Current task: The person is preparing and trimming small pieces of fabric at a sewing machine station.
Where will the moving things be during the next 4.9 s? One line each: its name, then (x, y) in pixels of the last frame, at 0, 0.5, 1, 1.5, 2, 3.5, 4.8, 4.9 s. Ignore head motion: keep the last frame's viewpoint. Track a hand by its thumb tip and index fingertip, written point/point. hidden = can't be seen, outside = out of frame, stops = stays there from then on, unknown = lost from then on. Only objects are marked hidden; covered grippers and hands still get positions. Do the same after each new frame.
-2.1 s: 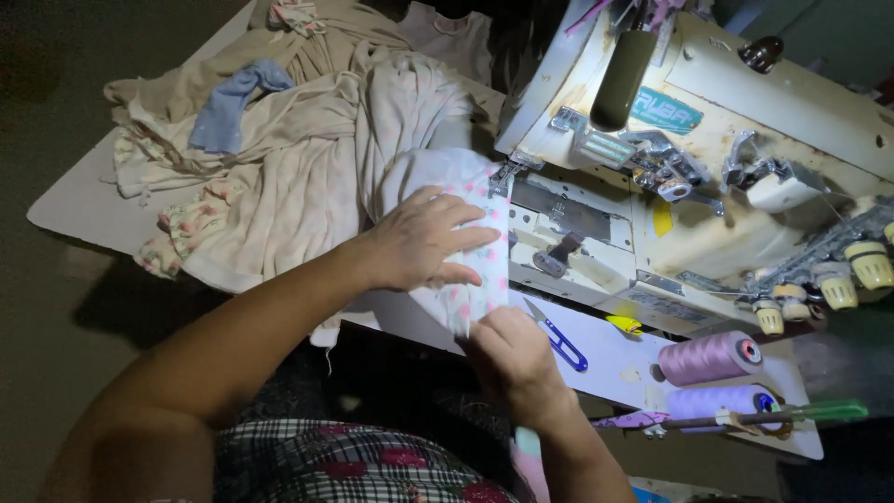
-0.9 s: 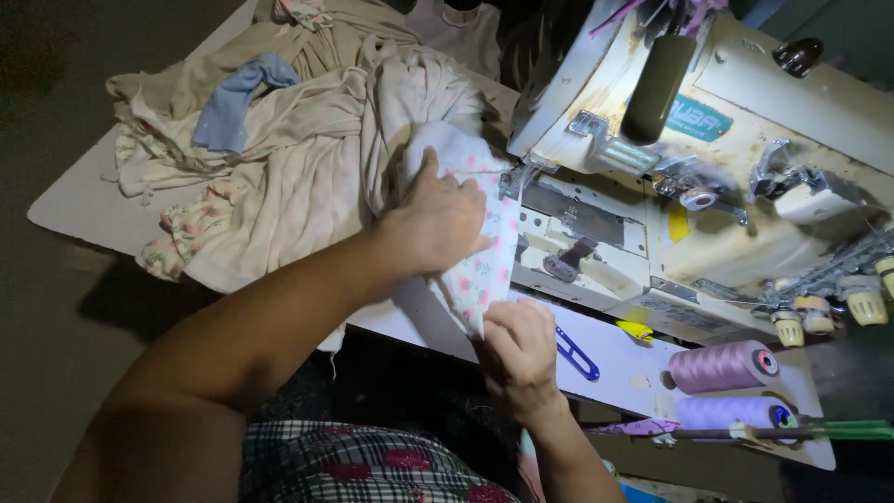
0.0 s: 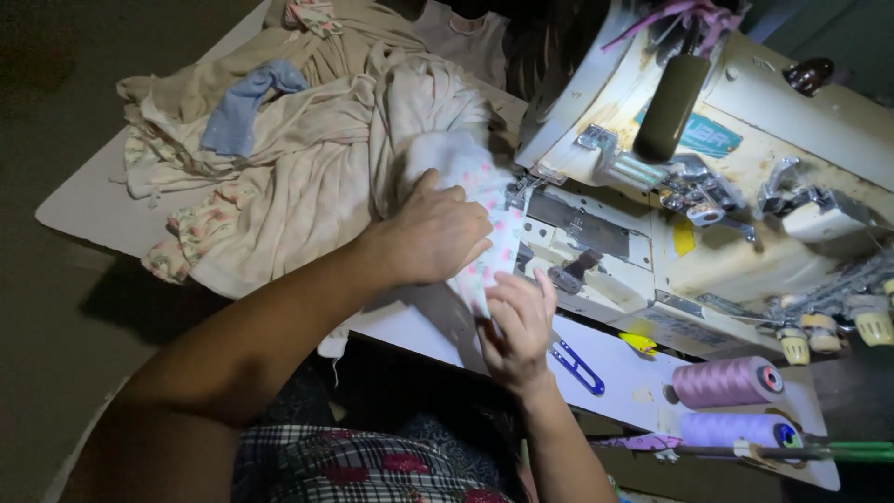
cream garment with floral trim: (447, 161) (441, 136) (433, 122) (435, 137) (440, 140) (436, 138) (425, 126) (430, 164)
blue thread snips: (574, 365) (574, 365) (574, 365) (574, 365) (574, 365) (566, 353) (541, 330) (548, 336)
left hand: (489, 245)/(474, 240) (496, 203)/(502, 186) (497, 178)/(496, 167) (522, 182)/(550, 153) (568, 164)/(567, 132) (474, 220)/(462, 214) (469, 165)/(462, 156) (451, 114)/(447, 97)
right hand: (474, 312)/(482, 309) (495, 261)/(499, 261) (494, 246)/(504, 238) (498, 253)/(505, 254) (500, 250)/(510, 244) (569, 363)/(564, 351) (536, 333)/(545, 307) (542, 343)/(549, 319)

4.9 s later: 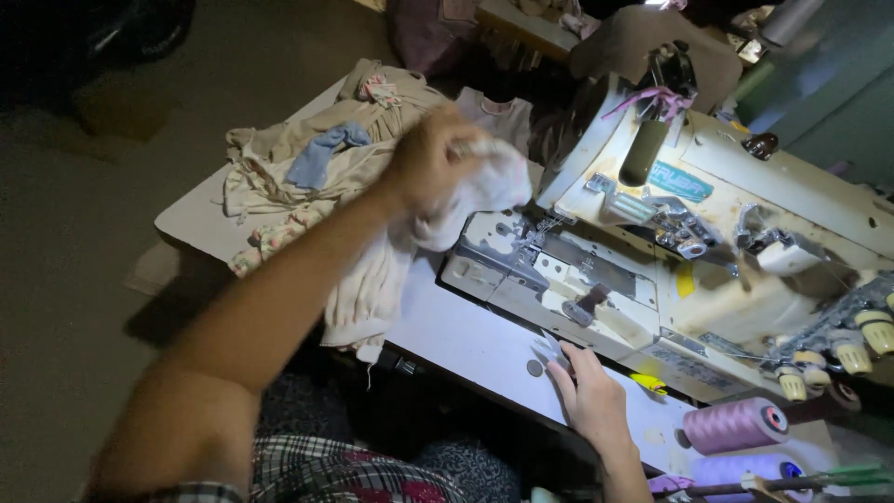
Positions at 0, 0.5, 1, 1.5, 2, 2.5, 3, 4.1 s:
cream garment with floral trim: (472, 189) (166, 186) outside (197, 385) stops
cream garment with floral trim: (370, 286) (370, 286) (370, 286) (370, 286) (375, 253) (397, 242) (380, 266) (396, 267)
blue thread snips: (559, 356) (564, 358) (568, 360) (570, 365) (569, 368) (569, 367) (487, 380) (586, 386)
left hand: (488, 159)/(486, 147) (267, 186)/(277, 177) (34, 375)/(37, 357) (272, 328)/(274, 332) (363, 336)/(362, 338) (357, 264)/(360, 258) (326, 299)/(328, 298) (370, 320)/(379, 306)
right hand: (554, 367)/(561, 348) (558, 364)/(567, 343) (560, 364)/(572, 345) (560, 372)/(571, 349) (558, 373)/(569, 351) (556, 372)/(566, 350) (468, 390)/(473, 358) (574, 395)/(583, 367)

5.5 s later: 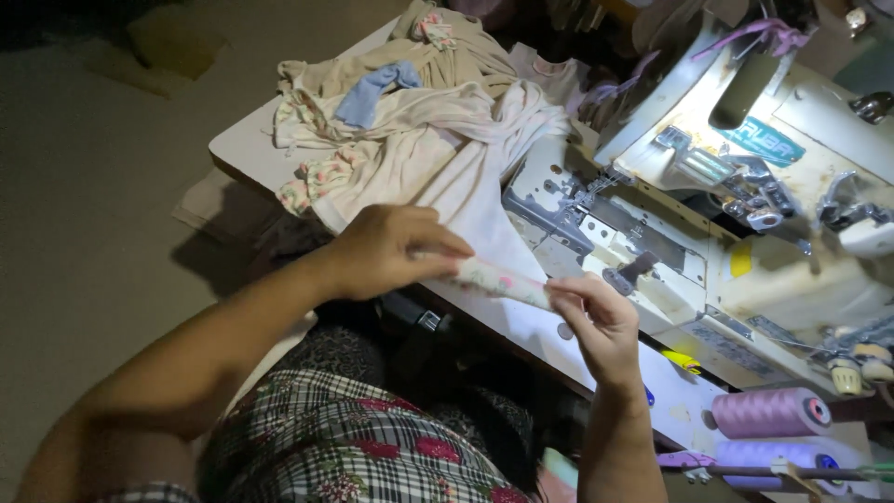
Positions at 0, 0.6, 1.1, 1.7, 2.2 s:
cream garment with floral trim: (475, 203) (489, 190) (522, 172) (531, 180) (523, 187)
left hand: (452, 271)/(462, 255) (449, 238)/(470, 241) (561, 199)/(559, 211) (595, 169)/(590, 166) (595, 178)/(586, 169)
right hand: (549, 299)/(547, 281) (516, 303)/(508, 291) (562, 289)/(568, 269) (575, 246)/(577, 233) (572, 247)/(577, 232)

